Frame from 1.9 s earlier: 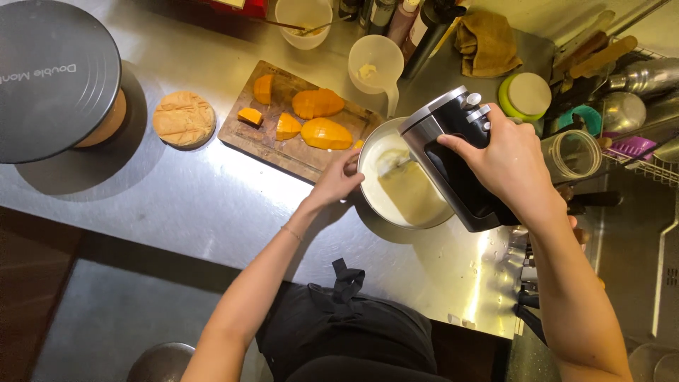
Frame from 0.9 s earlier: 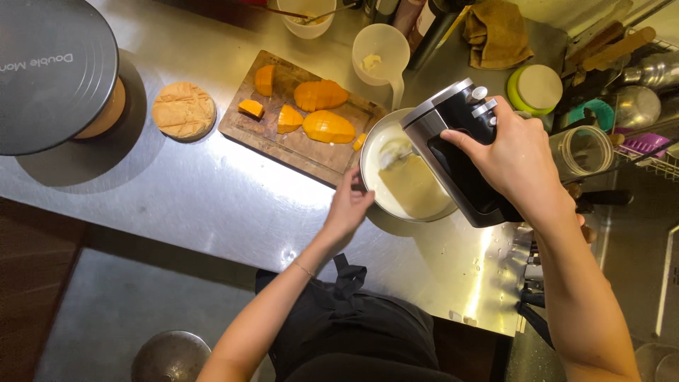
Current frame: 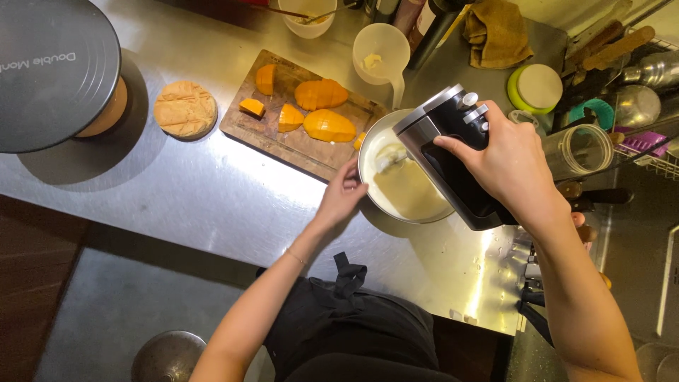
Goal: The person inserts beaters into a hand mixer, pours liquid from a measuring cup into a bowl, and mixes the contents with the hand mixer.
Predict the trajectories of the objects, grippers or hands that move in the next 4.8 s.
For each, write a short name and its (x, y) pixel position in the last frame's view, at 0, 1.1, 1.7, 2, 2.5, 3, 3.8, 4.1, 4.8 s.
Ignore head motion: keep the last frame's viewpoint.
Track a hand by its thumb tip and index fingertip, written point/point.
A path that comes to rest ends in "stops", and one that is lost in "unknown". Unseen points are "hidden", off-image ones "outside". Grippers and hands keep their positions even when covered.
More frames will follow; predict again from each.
left hand: (367, 186)/(359, 161) (362, 171)/(350, 154) (370, 201)/(352, 175) (367, 160)/(353, 142) (362, 192)/(347, 175) (367, 193)/(352, 170) (374, 198)/(356, 175) (354, 166)/(350, 151) (364, 169)/(352, 152)

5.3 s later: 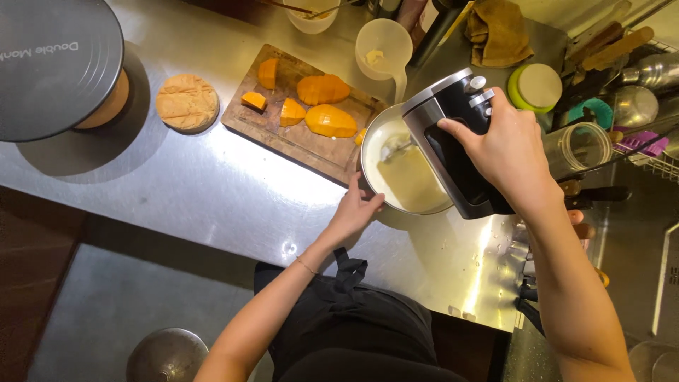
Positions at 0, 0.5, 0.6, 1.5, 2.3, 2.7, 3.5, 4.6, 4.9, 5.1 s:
black and silver hand mixer: (457, 142) (458, 155) (457, 151) (457, 143) (455, 152) (462, 150) (466, 152) (455, 159) (465, 137) (467, 168)
left hand: (381, 195)/(361, 172) (366, 158)/(355, 138) (371, 176)/(354, 152) (374, 190)/(356, 170) (375, 187)/(363, 170) (375, 185)/(363, 168) (369, 170)/(367, 170) (380, 197)/(362, 187) (368, 187)/(354, 175) (374, 193)/(361, 176)
right hand: (441, 123)/(481, 106) (443, 136)/(483, 117) (442, 130)/(483, 113) (440, 121)/(483, 107) (443, 132)/(482, 117) (450, 129)/(491, 116) (452, 129)/(489, 111) (437, 138)/(477, 115) (446, 119)/(487, 106) (453, 142)/(488, 125)

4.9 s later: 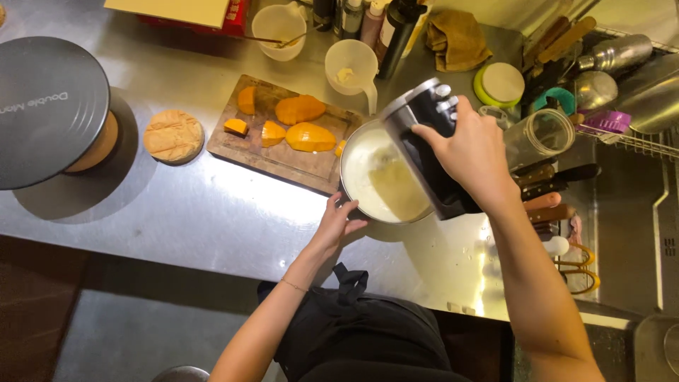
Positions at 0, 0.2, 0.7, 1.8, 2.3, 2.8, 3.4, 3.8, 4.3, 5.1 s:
black and silver hand mixer: (432, 150) (438, 177) (441, 146) (432, 155) (428, 157) (427, 159) (429, 162) (427, 158) (422, 159) (419, 162)
metal mixing bowl: (390, 171) (392, 175) (405, 169) (396, 170) (395, 172) stops
left hand: (354, 205)/(342, 196) (361, 210)/(348, 195) (353, 182)/(353, 192) (362, 197)/(350, 177) (369, 210)/(348, 185) (365, 209)/(343, 192) (357, 196)/(338, 183) (359, 193)/(344, 175) (366, 214)/(347, 190) (362, 214)/(338, 185)
right hand: (412, 135)/(448, 120) (421, 155)/(452, 136) (425, 125)/(465, 114) (416, 140)/(446, 113) (412, 145)/(440, 114) (412, 147)/(440, 116) (413, 150)/(442, 118) (413, 146)/(443, 115) (406, 148)/(435, 117) (404, 153)/(429, 121)

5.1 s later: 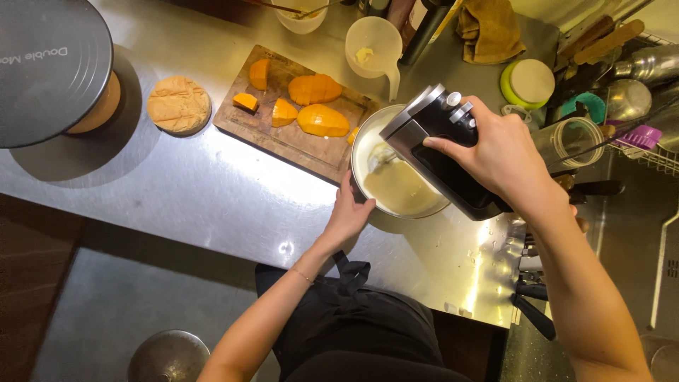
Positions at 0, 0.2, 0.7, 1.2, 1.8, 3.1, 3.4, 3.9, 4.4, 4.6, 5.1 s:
black and silver hand mixer: (442, 153) (446, 154) (473, 158) (489, 166) (470, 157) (466, 138) (464, 140) (459, 146) (452, 149) stops
metal mixing bowl: (404, 161) (412, 159) (424, 160) (421, 158) (418, 156) (417, 156) (415, 158) (413, 159) (408, 161) stops
left hand: (371, 200)/(348, 169) (370, 182)/(357, 153) (384, 180)/(365, 159) (385, 190)/(367, 168) (363, 149)/(357, 139) (384, 186)/(365, 156) (370, 167)/(358, 152) (366, 171)/(359, 147) (378, 201)/(353, 172) (363, 182)/(351, 154) (368, 200)/(349, 170)
right hand: (428, 142)/(458, 110) (430, 143)/(461, 108) (459, 135)/(496, 119) (475, 143)/(517, 130) (461, 135)/(498, 119) (452, 117)/(494, 94) (450, 122)/(490, 94) (445, 134)/(478, 102) (437, 143)/(466, 108) stops

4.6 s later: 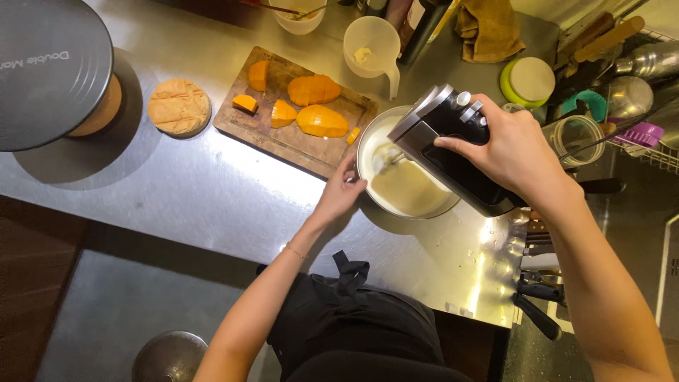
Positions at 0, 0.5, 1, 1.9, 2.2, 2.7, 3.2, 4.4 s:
black and silver hand mixer: (453, 151) (452, 150) (452, 152) (473, 161) (454, 156) (459, 162) (463, 167) (457, 127)
left hand: (364, 182)/(352, 154) (369, 200)/(351, 170) (355, 168)/(341, 148) (364, 178)/(347, 156) (376, 192)/(356, 162) (373, 183)/(363, 153) (365, 175)/(356, 152) (367, 163)/(360, 142)
right hand: (438, 144)/(465, 104) (438, 143)/(466, 104) (438, 145)/(467, 109) (458, 143)/(496, 121) (443, 138)/(474, 119) (449, 143)/(481, 123) (451, 146)/(484, 126) (445, 101)/(481, 90)

